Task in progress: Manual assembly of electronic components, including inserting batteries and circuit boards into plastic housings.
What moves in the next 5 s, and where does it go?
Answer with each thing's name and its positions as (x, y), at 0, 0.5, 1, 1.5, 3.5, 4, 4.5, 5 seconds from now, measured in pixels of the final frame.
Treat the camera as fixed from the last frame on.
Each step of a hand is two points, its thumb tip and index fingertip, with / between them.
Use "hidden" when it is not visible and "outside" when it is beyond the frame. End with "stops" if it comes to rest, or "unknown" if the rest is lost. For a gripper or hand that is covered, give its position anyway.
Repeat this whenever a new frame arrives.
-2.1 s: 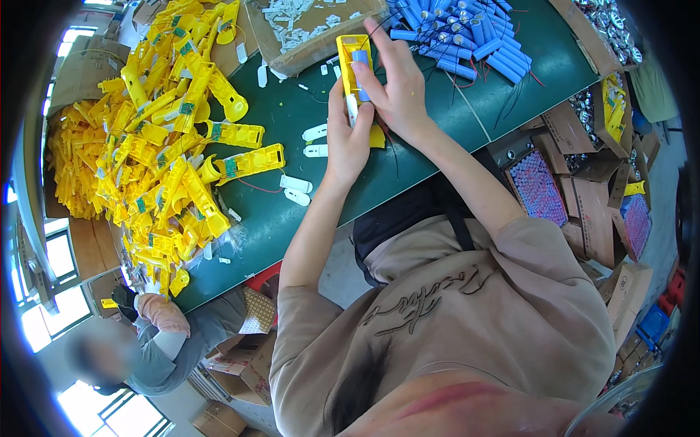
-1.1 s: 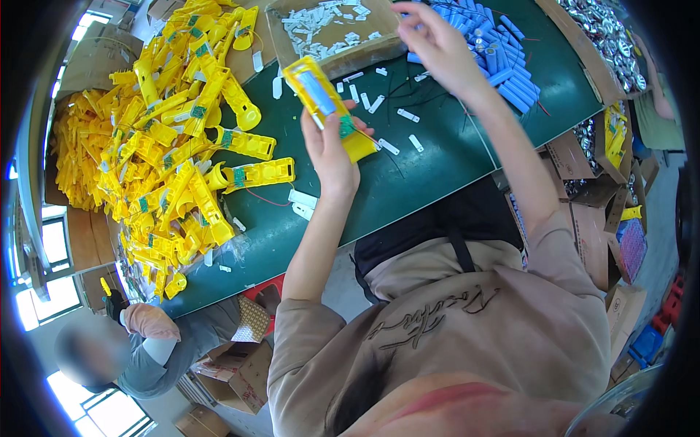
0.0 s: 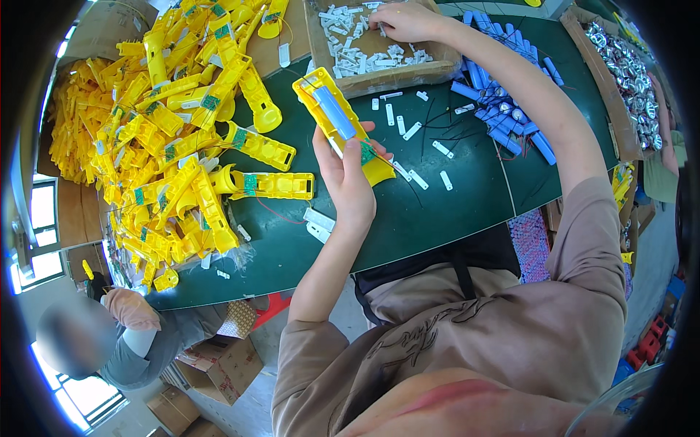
yellow plastic housing: (341, 126) (352, 121) (372, 121) (381, 119) outside outside outside outside
blue cylindrical battery: (335, 113) (352, 112) (379, 126) (385, 118) outside outside outside hidden
small white plastic clip: hidden (375, 31) (453, 93) (385, 83) hidden hidden hidden hidden
yellow plastic housing: (219, 93) (219, 93) (219, 93) (219, 93) (219, 93) (218, 95) (166, 70) (309, 53)
left hand: (351, 139)/(332, 113) (367, 140)/(342, 113) (390, 158)/(361, 119) (392, 154)/(369, 115) (269, 103)/(247, 78) (211, 108)/(199, 100) (201, 79)/(166, 85) (329, 30)/(290, 37)
right hand: (386, 31)/(380, 27) (377, 36)/(370, 33) (470, 87)/(460, 72) (406, 84)/(401, 75) outside outside outside (384, 155)/(343, 74)

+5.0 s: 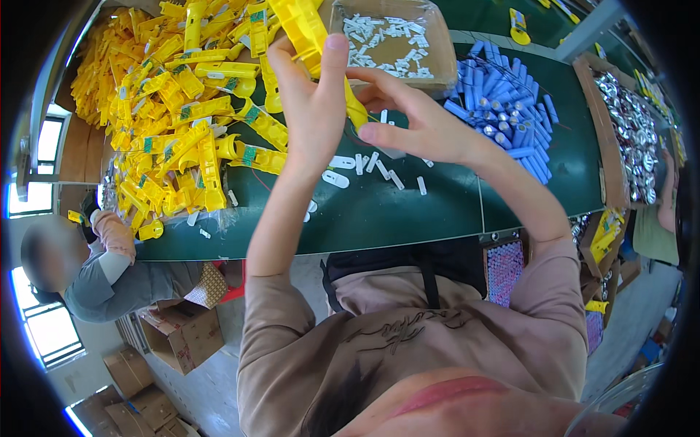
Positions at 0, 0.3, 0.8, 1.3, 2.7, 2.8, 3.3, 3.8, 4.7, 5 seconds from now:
yellow plastic housing: (317, 55) (347, 84) (303, 99) (302, 104) (431, 179) (434, 180) (422, 156) (423, 152) (403, 136) (402, 134)
left hand: (333, 39)/(306, 39) (306, 77)/(350, 64) (285, 98)/(315, 85) (282, 102)/(311, 92) (418, 169)/(434, 173) (419, 167)/(433, 169) (410, 154)/(426, 142) (413, 156)/(420, 141) (403, 151)/(403, 126) (401, 152)/(398, 123)
right hand: (359, 145)/(342, 76) (360, 148)/(347, 130) (366, 196)/(354, 189) (345, 181)/(353, 168) (465, 170)/(451, 150) (451, 179)/(451, 147) (448, 172)/(450, 148) (436, 169)/(440, 168) (407, 173)/(412, 172) (414, 178)/(416, 168)

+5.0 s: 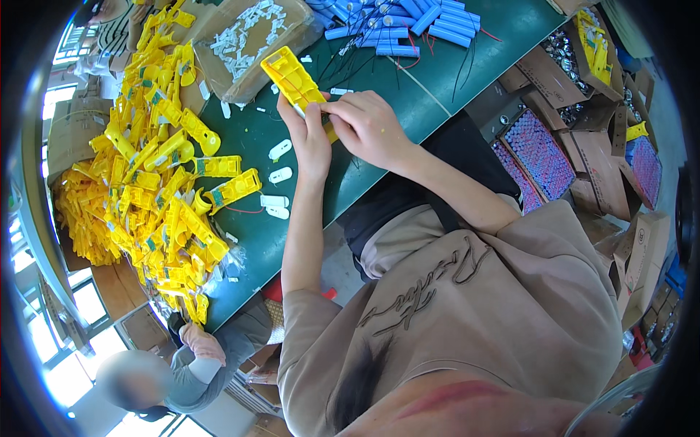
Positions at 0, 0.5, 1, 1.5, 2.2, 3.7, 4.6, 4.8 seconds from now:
yellow plastic housing: (297, 90) (302, 93) (304, 92) (318, 95) (313, 97) (270, 108) (287, 97) (282, 98)
blue cylindrical battery: (397, 51) (385, 54) (361, 73) (322, 83) (307, 86) (267, 115) (271, 90) (265, 90)
small white plastic clip: hidden hidden hidden hidden hidden (248, 84) (261, 59) (254, 64)
left hand: (311, 103)/(293, 84) (313, 107)/(293, 83) (316, 105)/(297, 81) (330, 107)/(314, 80) (325, 106)/(306, 81) (294, 123)/(248, 112) (297, 113)/(282, 86) (290, 113)/(276, 87)
right hand: (337, 115)/(328, 106) (394, 56)/(390, 46) (360, 65)/(352, 47) (322, 74)/(317, 60) (305, 81)/(304, 38) (260, 76)/(244, 74) (275, 58)/(264, 51) (273, 79)/(264, 70)

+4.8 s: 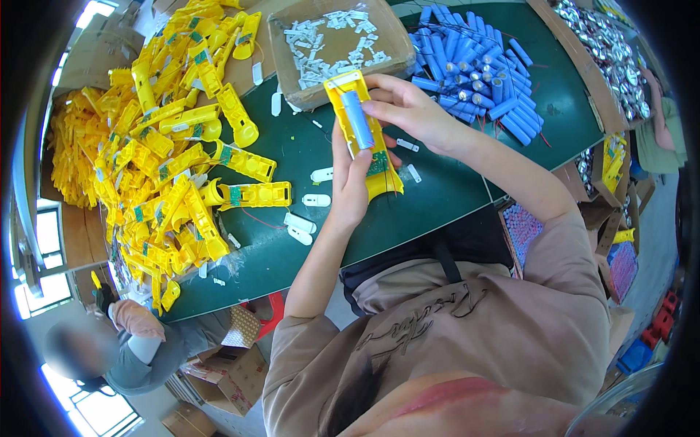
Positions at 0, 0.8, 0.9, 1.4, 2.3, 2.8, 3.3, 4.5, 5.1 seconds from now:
yellow plastic housing: (362, 131) outside outside stops
blue cylindrical battery: (358, 119) outside outside outside stops
empty yellow plastic shell: (237, 115) (237, 115) (234, 107) (104, 190) hidden hidden hidden hidden hidden
yellow plastic housing: hidden hidden hidden hidden (114, 176) (290, 106) (353, 154) (458, 181) (444, 188)
left hand: (365, 149)/(352, 113) (235, 127)/(214, 121) (249, 120)/(221, 113) (119, 201)/(100, 208) (129, 178)/(104, 173) (215, 72)/(220, 53) (290, 156)/(339, 82) (453, 213)/(447, 179) (442, 216)/(435, 187)
right hand: (363, 107)/(347, 89) outside outside outside (479, 40)/(455, 21) (332, 114)/(303, 102) (411, 149)/(341, 191) (505, 170)/(490, 198) (495, 151)/(490, 178)

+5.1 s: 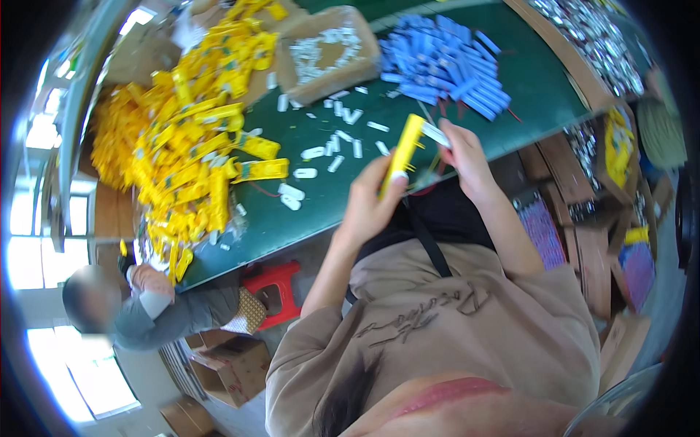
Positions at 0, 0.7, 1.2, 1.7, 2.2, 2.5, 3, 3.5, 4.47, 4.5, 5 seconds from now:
yellow plastic housing: (401, 155) (426, 172) (402, 175) (380, 161) (367, 147) (350, 130) (315, 122) (291, 125) (299, 125) stops
left hand: (400, 178)/(396, 156) (421, 199)/(417, 184) (375, 183)/(393, 174) (364, 178)/(373, 150) (361, 165)/(359, 141) (352, 142)/(353, 126) (322, 139)/(314, 118) (298, 144)/(288, 123) stops
right hand: (445, 119)/(445, 145) (456, 121)/(436, 128) (420, 158)/(400, 137) (418, 151)/(409, 126) (385, 162)/(393, 164) (369, 159)/(376, 158) (373, 134)/(363, 128) (348, 40)/(350, 36) (342, 43)/(335, 40) stops

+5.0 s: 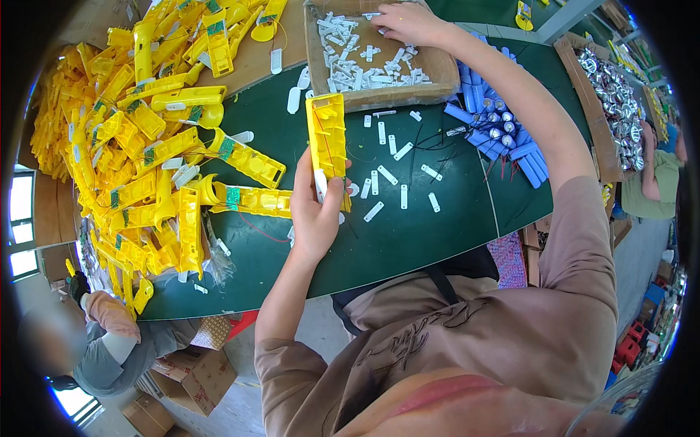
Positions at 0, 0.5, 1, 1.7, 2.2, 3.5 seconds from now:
yellow plastic housing: (328, 147) (325, 146) (341, 154) (352, 167) (352, 166) (348, 160)
small white plastic clip: hidden (366, 67) (338, 104) (360, 110) (358, 109) (347, 105)
left hand: (335, 179)/(319, 142) (333, 178)/(317, 140) (345, 181)/(334, 143) (350, 185)/(356, 157) (351, 182)/(354, 152) (355, 178)/(342, 143)
right hand: (383, 33)/(382, 27) (373, 75)/(362, 68) (350, 107)/(354, 97) (412, 107)/(402, 96) (474, 87)/(487, 90) (355, 138)/(355, 125)

